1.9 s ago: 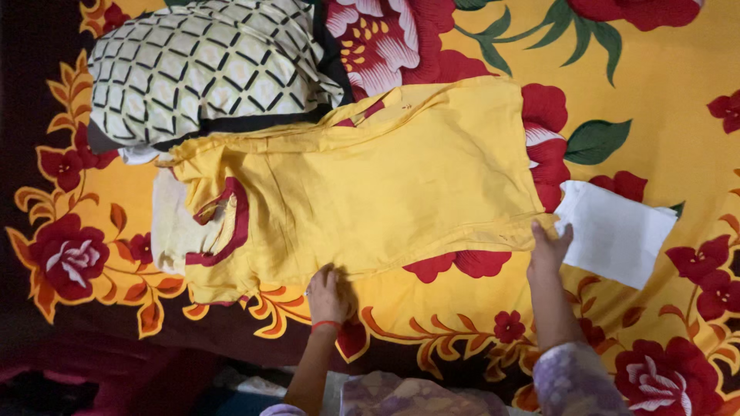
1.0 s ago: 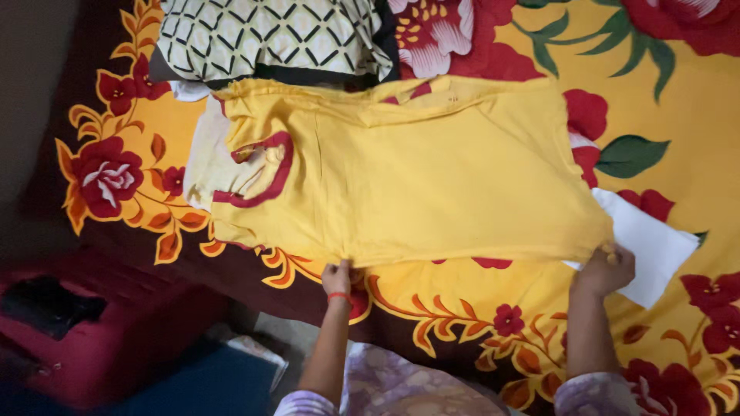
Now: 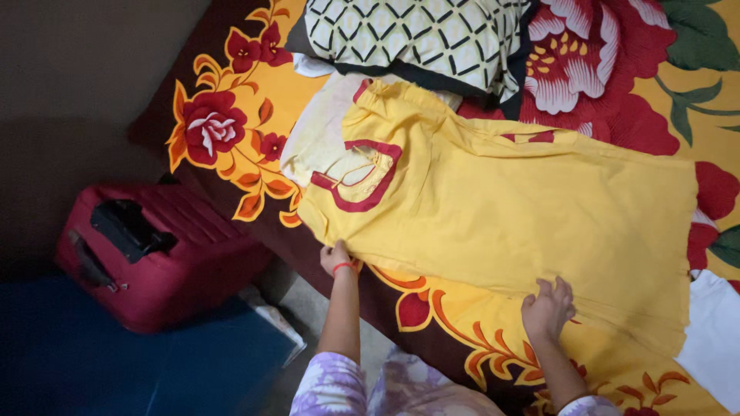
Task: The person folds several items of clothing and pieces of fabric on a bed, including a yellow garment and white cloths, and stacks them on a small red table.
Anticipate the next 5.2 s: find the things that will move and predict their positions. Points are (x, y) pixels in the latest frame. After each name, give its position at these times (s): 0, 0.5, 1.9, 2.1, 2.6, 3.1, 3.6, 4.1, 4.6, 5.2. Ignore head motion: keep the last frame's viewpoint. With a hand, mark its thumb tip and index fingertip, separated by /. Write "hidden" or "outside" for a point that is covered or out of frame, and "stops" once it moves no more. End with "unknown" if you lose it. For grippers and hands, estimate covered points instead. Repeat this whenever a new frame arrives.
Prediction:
yellow garment with red trim: (497, 214) (493, 213) (498, 189) (498, 207) (504, 246) (495, 241) (492, 235) (493, 236) (510, 235) (497, 233)
left hand: (341, 241)/(336, 243) (349, 160)/(343, 151) (369, 83)/(362, 67) (351, 134)/(361, 115) (322, 226)/(325, 220) (367, 235)/(365, 216) (539, 268)/(553, 258) (644, 230)/(621, 198) (713, 327)/(737, 318) (575, 298)/(587, 285)
right hand: (532, 295)/(540, 280) (540, 215)/(543, 202) (532, 123)/(535, 107) (527, 177)/(528, 168) (473, 275)/(468, 266) (479, 282)/(470, 263) (563, 297)/(567, 276) (621, 301)/(628, 284) (698, 308)/(674, 298) (696, 317)/(700, 308)

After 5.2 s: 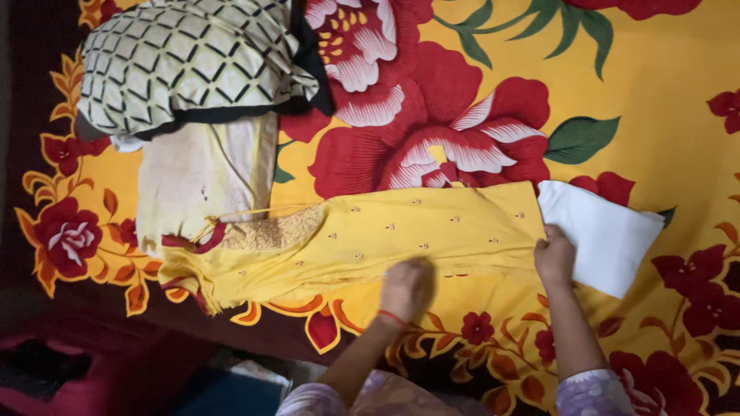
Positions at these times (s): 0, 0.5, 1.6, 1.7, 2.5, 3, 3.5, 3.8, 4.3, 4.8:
yellow garment with red trim: (364, 240) (359, 240) (375, 236) (375, 236) (375, 236) (375, 236) (350, 256) (321, 262) (338, 258) (341, 264)
left hand: (422, 284)/(425, 268) (373, 262)/(370, 256) (383, 221)/(364, 197) (370, 217)/(345, 195) (368, 215)/(347, 194) (371, 221)/(350, 200) (258, 303)/(254, 292) (187, 290)/(151, 297) (198, 285)/(202, 287) (308, 280)/(289, 261)
right hand: (541, 237)/(542, 227) (515, 196)/(538, 170) (444, 215)/(446, 192) (480, 205)/(488, 179) (489, 194)/(500, 167) (485, 193)/(494, 167) (312, 278)/(307, 254) (304, 277)/(299, 259) (305, 279)/(298, 261) (370, 238)/(356, 239)

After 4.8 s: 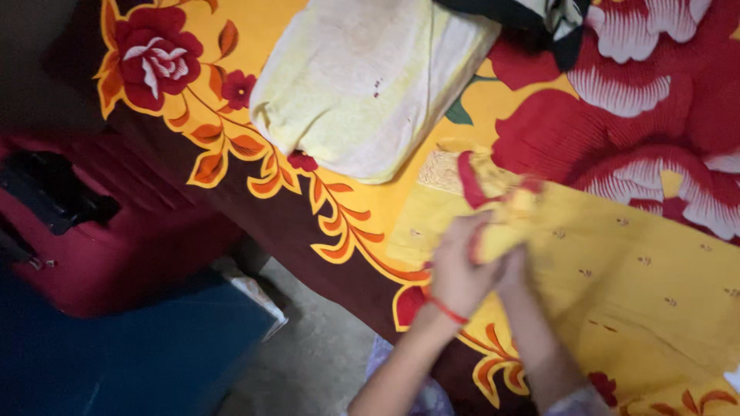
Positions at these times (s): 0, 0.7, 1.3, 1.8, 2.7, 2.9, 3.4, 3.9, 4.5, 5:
yellow garment with red trim: (555, 254) (594, 268) (619, 270) (625, 272) (689, 280) (681, 283) (668, 266) (690, 277) stops
left hand: (494, 248)/(484, 213) (468, 233)/(454, 205) (523, 257)/(517, 219) (612, 284)/(610, 241) (578, 236)/(569, 211) (625, 254)/(616, 218) outside (679, 278)/(697, 246) (650, 267)/(628, 224) (644, 265)/(625, 223)
right hand: (511, 222)/(491, 214) (600, 248)/(605, 231) (680, 277)/(686, 260) outside (656, 256)/(691, 232) (628, 254)/(655, 227) outside/(732, 288) outside (707, 272)/outside (715, 275)/outside

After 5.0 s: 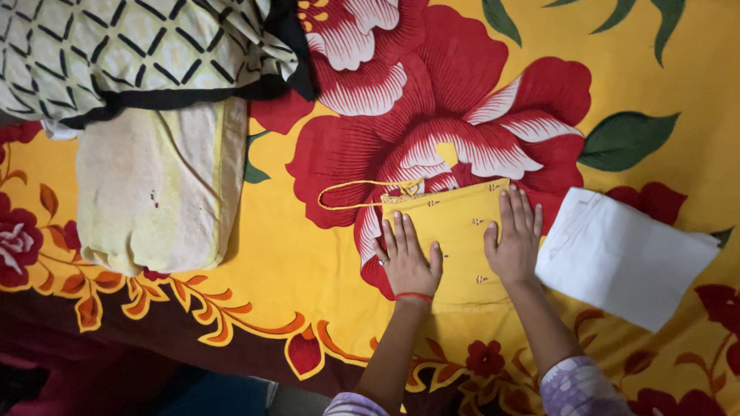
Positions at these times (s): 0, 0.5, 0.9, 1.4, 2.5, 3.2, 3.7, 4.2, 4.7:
yellow garment with red trim: (456, 245) (456, 245) (444, 254) (469, 252) (460, 278) (457, 258) (453, 262) (452, 256) (467, 248)
left hand: (434, 243)/(403, 216) (425, 250)/(396, 223) (386, 274)/(374, 254) (357, 245)/(395, 239) (384, 229)/(403, 214) outside outside outside (461, 311)/(459, 284)
right hand: (492, 224)/(505, 191) (491, 221)/(510, 199) (482, 246)/(483, 236) (487, 320)/(461, 295) (455, 318)/(441, 296) (454, 324)/(451, 296) (444, 315)/(446, 287) (441, 311)/(449, 282) (448, 307)/(455, 284)

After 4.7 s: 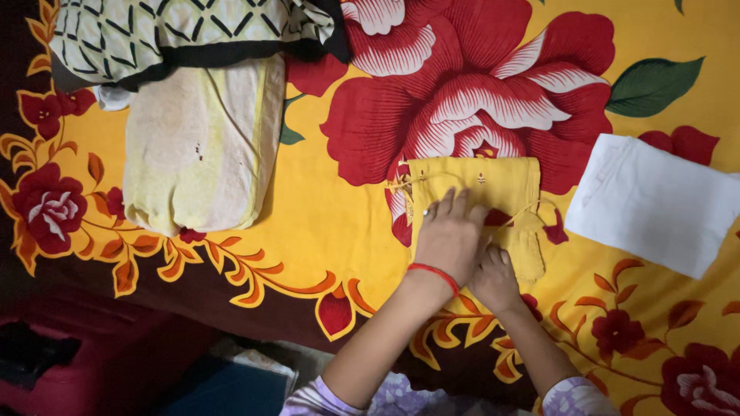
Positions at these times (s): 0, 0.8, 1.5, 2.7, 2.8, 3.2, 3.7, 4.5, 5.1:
yellow garment with red trim: (486, 208) (451, 206) (428, 197) (428, 209) stops
plain white folded cloth: (651, 205) (651, 205) (651, 205) (628, 180) (628, 182) (559, 209) (458, 225) (455, 216) (428, 201)
left hand: (489, 237)/(486, 209) (491, 235)/(489, 205) (535, 217)/(535, 190) (591, 153)/(574, 123) (584, 155)/(570, 125) (509, 186)/(498, 160) (404, 212)/(385, 186) (443, 218)/(416, 182) (386, 161)/(360, 110)
right hand: (467, 269)/(474, 245) (507, 269)/(511, 244) (511, 235)/(513, 219) (693, 173)/(694, 168) (692, 183)/(697, 175) (630, 204)/(634, 198) (516, 212)/(528, 191) (466, 204)/(482, 173) (431, 169)/(448, 129)

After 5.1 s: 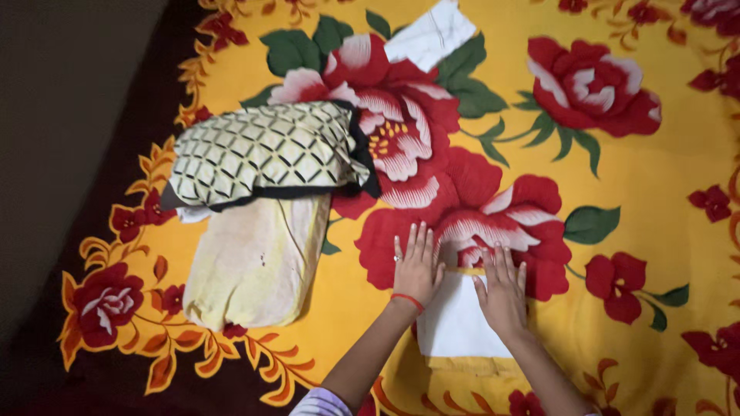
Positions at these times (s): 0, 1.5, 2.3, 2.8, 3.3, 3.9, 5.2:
white handkerchief with thin stripes: (430, 35) (430, 35) (430, 35) (435, 25) (432, 63) (464, 107) (441, 191)
left hand: (442, 267)/(428, 230) (402, 104)/(392, 73) (413, 82)/(407, 62) (409, 83)/(403, 62) (406, 87)/(402, 75) (352, 105)/(350, 98) (395, 202)/(401, 200)
right hand: (475, 278)/(488, 250) (418, 91)/(419, 62) (427, 74)/(420, 58) (435, 76)/(431, 55) (441, 96)/(447, 81) (565, 97)/(563, 93) (478, 190)/(481, 181)

